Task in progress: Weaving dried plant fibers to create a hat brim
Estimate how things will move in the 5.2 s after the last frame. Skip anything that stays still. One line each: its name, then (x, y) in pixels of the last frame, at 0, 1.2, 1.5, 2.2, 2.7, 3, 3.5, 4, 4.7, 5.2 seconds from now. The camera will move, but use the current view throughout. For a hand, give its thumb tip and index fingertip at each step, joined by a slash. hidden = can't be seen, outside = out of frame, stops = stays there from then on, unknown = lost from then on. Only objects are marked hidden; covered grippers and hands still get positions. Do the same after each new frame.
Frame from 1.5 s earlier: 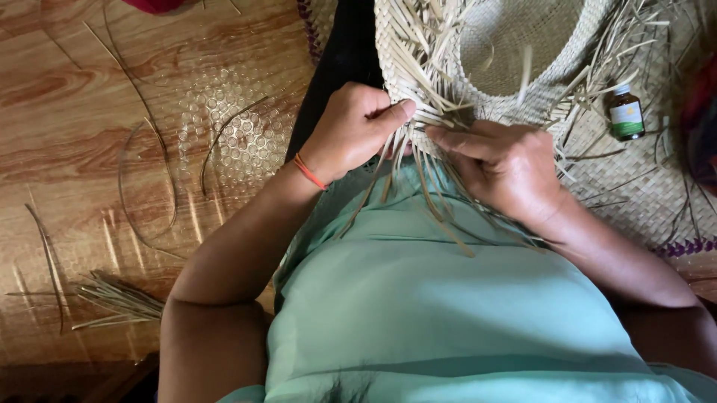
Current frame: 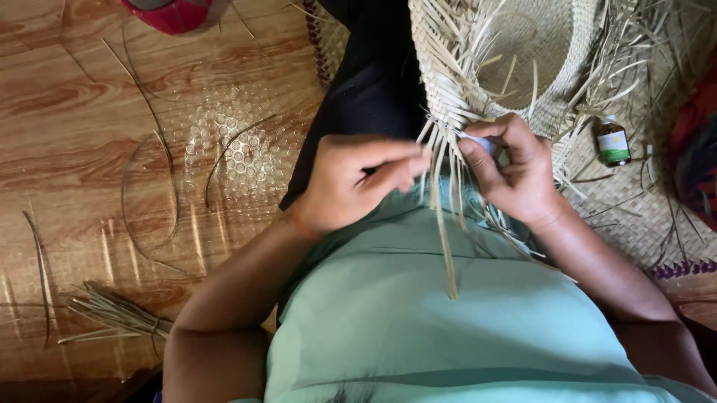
woven straw hat with loose fibers: (510, 72) (495, 69) (496, 73) (495, 77) (498, 74) (497, 75) (494, 75) stops
left hand: (422, 162)/(428, 150) (427, 117)/(434, 123) (431, 139)/(421, 125) (432, 142)/(414, 167) (419, 136)/(409, 158) (416, 129)/(391, 155) (407, 130)/(400, 140) (408, 127)/(385, 151) (416, 124)/(394, 139) (405, 121)/(395, 147)
right hand: (462, 142)/(467, 132) (454, 156)/(458, 147) (453, 157)/(456, 146) (461, 155)/(443, 146) (503, 164)/(484, 169) (544, 190)/(524, 174) (482, 160)/(452, 149) (487, 161)/(451, 144) (440, 154)/(429, 144) (455, 163)/(432, 156)

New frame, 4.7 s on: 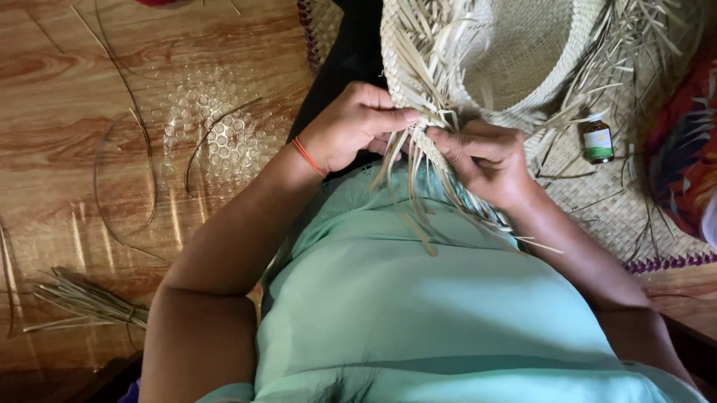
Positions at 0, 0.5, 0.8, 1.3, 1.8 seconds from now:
woven straw hat with loose fibers: (495, 63) (498, 60) (500, 60) (498, 58) (512, 52)
left hand: (417, 111)/(393, 126) (405, 108)/(394, 134) (414, 105)/(403, 131) (416, 111)/(400, 135) (394, 99)/(414, 87)
right hand: (439, 144)/(429, 133) (455, 152)/(433, 145) (449, 144)/(433, 134) (441, 142)/(433, 139) (463, 130)/(456, 119)

